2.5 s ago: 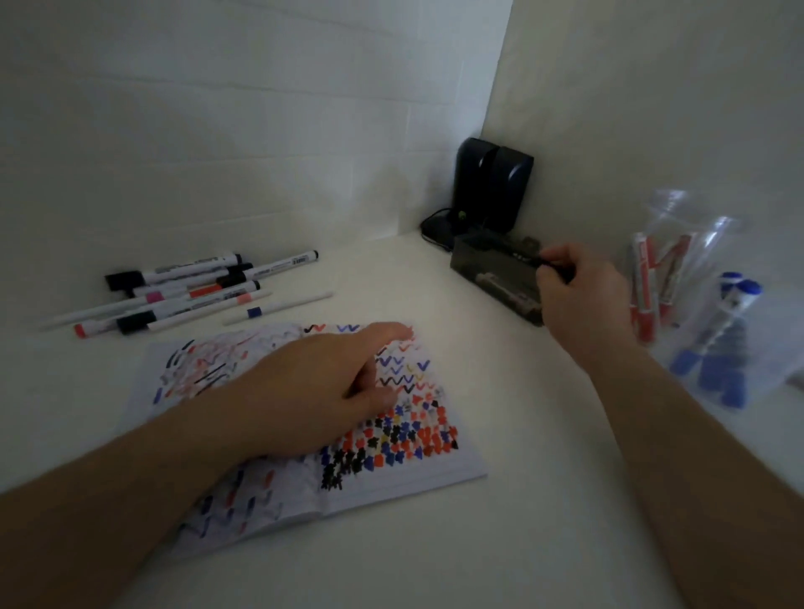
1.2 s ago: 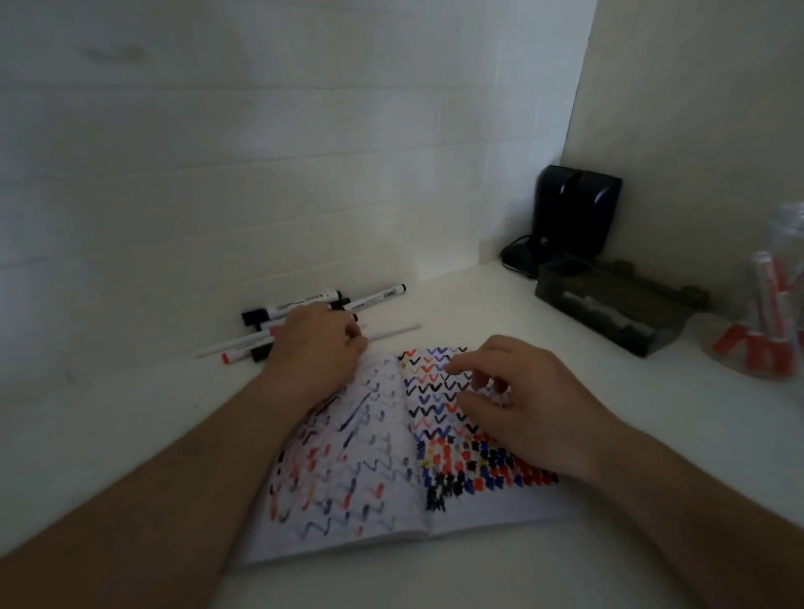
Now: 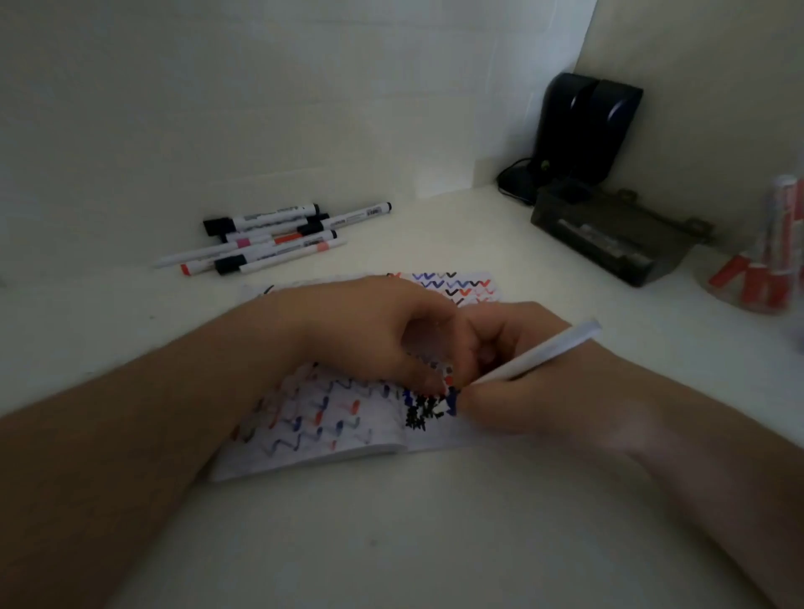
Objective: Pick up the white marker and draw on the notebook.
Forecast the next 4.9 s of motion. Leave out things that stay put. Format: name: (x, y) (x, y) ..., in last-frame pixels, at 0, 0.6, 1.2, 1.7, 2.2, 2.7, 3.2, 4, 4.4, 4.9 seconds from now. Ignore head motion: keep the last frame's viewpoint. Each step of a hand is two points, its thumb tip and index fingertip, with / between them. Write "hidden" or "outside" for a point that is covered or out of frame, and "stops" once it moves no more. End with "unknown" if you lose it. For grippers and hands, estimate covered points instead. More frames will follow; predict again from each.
thin white marker with blue band: (525, 362) (502, 366) (504, 366) (533, 296) (511, 283) (487, 286) (487, 297) hidden outside hidden
left hand: (451, 387)/(456, 352) (450, 387)/(448, 355) (450, 388)/(451, 356) (420, 304)/(448, 281) (426, 301)/(431, 298) (426, 298)/(427, 302) (430, 311)/(424, 315) outside outside unknown
right hand: (462, 396)/(482, 389) (450, 391)/(479, 395) (453, 390)/(483, 393) (483, 318)/(507, 305) (537, 284)/(485, 281) (503, 280)/(504, 290) (497, 292)/(500, 296) outside outside outside

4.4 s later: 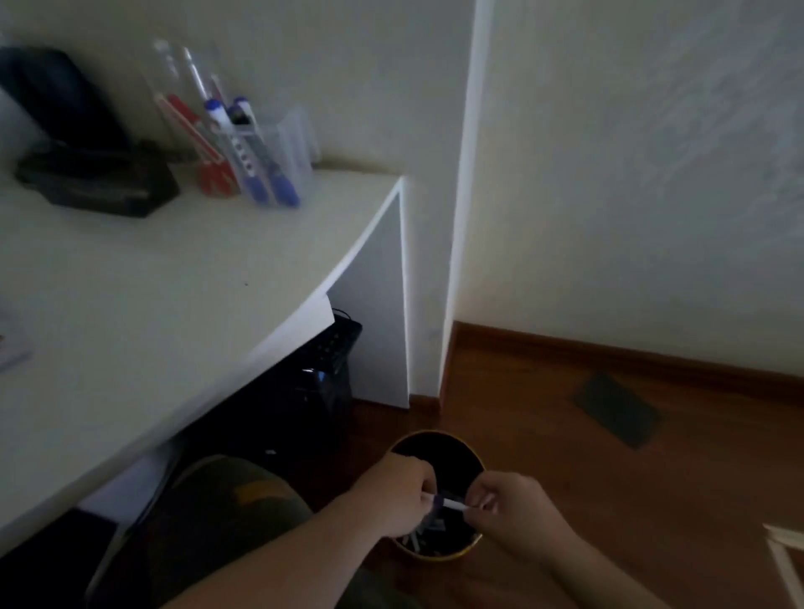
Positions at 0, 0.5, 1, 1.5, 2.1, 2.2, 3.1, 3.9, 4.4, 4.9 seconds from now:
left hand: (435, 488)/(440, 495) (207, 351)/(227, 336) outside outside outside outside outside outside outside outside
right hand: (469, 511)/(471, 512) (353, 348)/(337, 314) outside outside outside outside outside outside outside outside

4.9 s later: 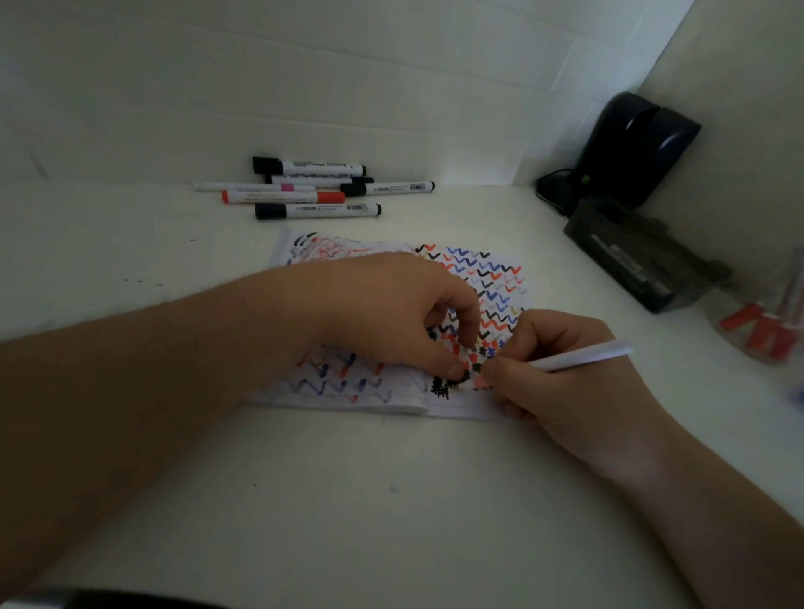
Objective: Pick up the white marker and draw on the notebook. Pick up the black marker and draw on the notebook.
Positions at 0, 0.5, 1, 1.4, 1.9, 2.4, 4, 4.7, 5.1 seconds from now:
thin white marker with salmon band: (555, 363) (580, 318) (554, 312) (545, 312) (525, 313) (514, 310) hidden hidden hidden
whiteboard marker with black cap: (318, 211) (318, 211) (318, 211) (318, 211) (318, 211) (318, 211) hidden (343, 211) (544, 275)
left hand: (473, 375)/(475, 343) (423, 287)/(453, 280) (444, 301)/(464, 298) (450, 303)/(467, 300) (457, 305)/(485, 301) (449, 305)/(466, 309) (803, 332)/outside (334, 209)/(312, 216) (503, 283)/(517, 274)
right hand: (479, 369)/(508, 382) (558, 309)/(549, 318) (579, 318)/(534, 308) (561, 319)/(524, 307) (537, 319)/(532, 320) (534, 309)/(521, 318) outside (486, 282)/(489, 230) (537, 218)/(491, 186)

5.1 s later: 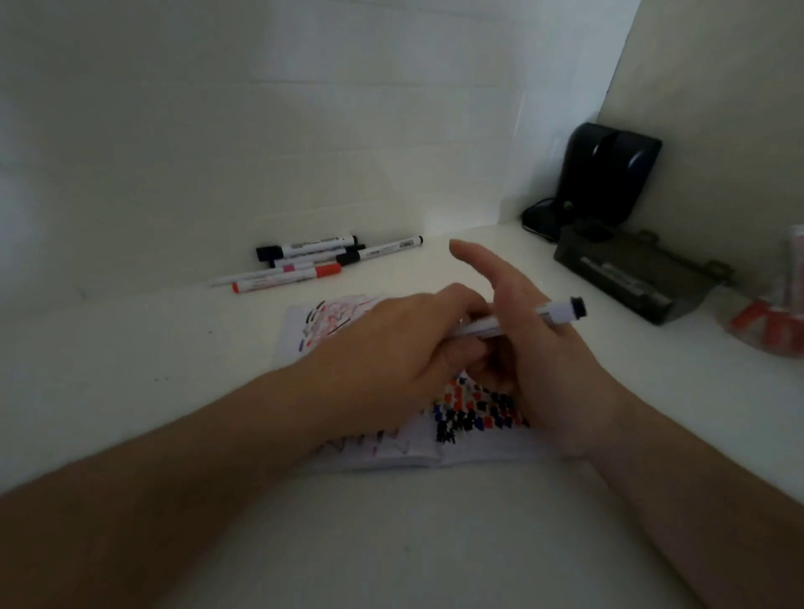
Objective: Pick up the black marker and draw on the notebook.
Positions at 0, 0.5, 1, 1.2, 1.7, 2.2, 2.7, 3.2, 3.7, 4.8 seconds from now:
whiteboard marker with black cap: (509, 323) (516, 329) (576, 311) (552, 379) (542, 389) (546, 390) (557, 366) (545, 345) (518, 351) (576, 431)
left hand: (480, 332)/(493, 321) (485, 332)/(517, 316) (456, 392)/(463, 377) (474, 412)/(470, 383) (477, 413)/(468, 384) (475, 413)/(467, 385) (420, 353)/(466, 323) (451, 385)/(450, 338) (455, 366)/(457, 339) (467, 406)/(474, 390)
right hand: (492, 274)/(453, 248) (500, 301)/(456, 272) (577, 306)/(563, 316) (500, 413)/(515, 402) (489, 399)/(517, 411) (489, 400)/(523, 410) (506, 372)/(537, 372) (576, 339)/(537, 333) (551, 348)/(527, 339) (588, 426)/(544, 388)

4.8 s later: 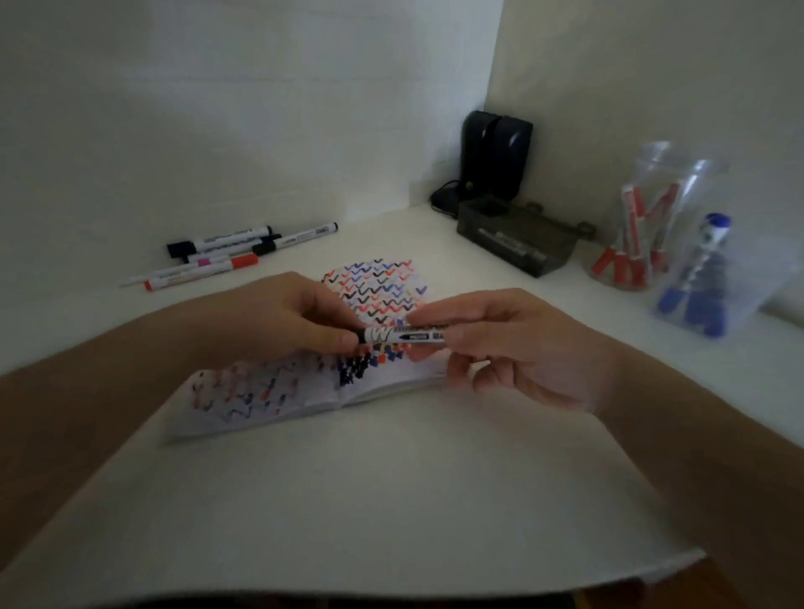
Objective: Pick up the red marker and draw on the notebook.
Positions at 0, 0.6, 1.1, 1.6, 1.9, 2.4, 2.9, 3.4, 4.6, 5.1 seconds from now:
whiteboard marker with black cap: (408, 335) outside hidden hidden hidden hidden hidden hidden hidden hidden
whiteboard marker with red cap: (202, 271) (202, 271) (202, 271) (202, 271) (222, 262) (316, 226) (401, 245) (371, 309) (394, 286) (394, 282)
left hand: (362, 351)/(370, 340) outside outside (322, 267)/(336, 250) (226, 267)/(220, 256) (337, 243)/(325, 233) (360, 281)/(366, 277) (353, 309)/(366, 304) (379, 302)/(372, 313) (382, 305)/(385, 293)
right hand: (443, 345)/(414, 323) outside outside (426, 312)/(407, 268) (376, 294)/(365, 268) (353, 296)/(368, 201) (375, 249)/(403, 262) (366, 324)/(371, 304) (388, 276)/(378, 272) (399, 258)/(381, 271)

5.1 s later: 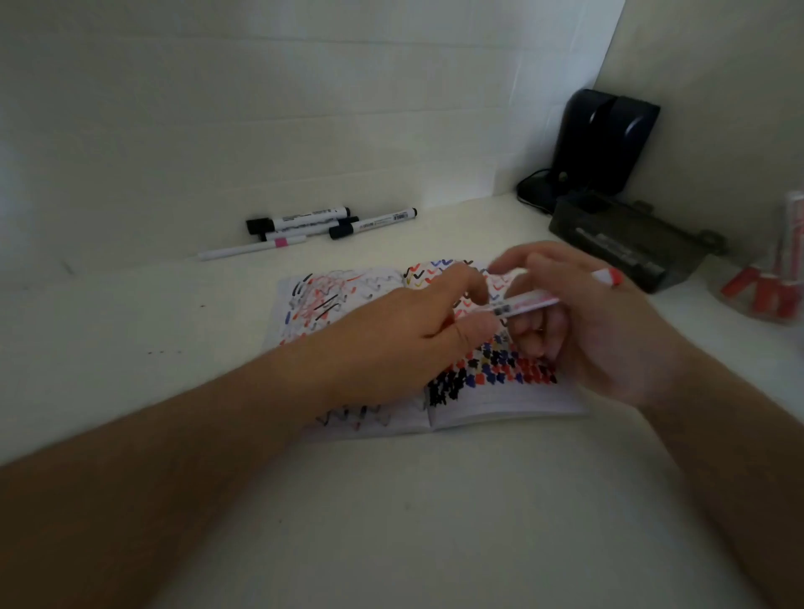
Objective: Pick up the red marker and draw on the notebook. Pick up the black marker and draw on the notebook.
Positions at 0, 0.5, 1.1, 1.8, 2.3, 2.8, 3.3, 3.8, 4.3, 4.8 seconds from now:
whiteboard marker with red cap: (534, 300) (558, 355) (538, 356) (541, 355) (538, 318) (505, 324) (511, 325) (509, 336) outside outside
left hand: (495, 319)/(494, 303) (478, 374)/(481, 361) (479, 376)/(479, 357) (478, 376)/(478, 363) (448, 330)/(445, 324) (454, 341)/(452, 335) (447, 341)/(474, 334) (430, 347)/(450, 339) outside outside
right hand: (519, 264)/(497, 277) (501, 373)/(520, 377) (494, 369)/(516, 378) (492, 368)/(519, 379) (572, 311)/(523, 311) (546, 318)/(522, 316) (530, 318)/(507, 320) (506, 329)/(496, 332) outside outside

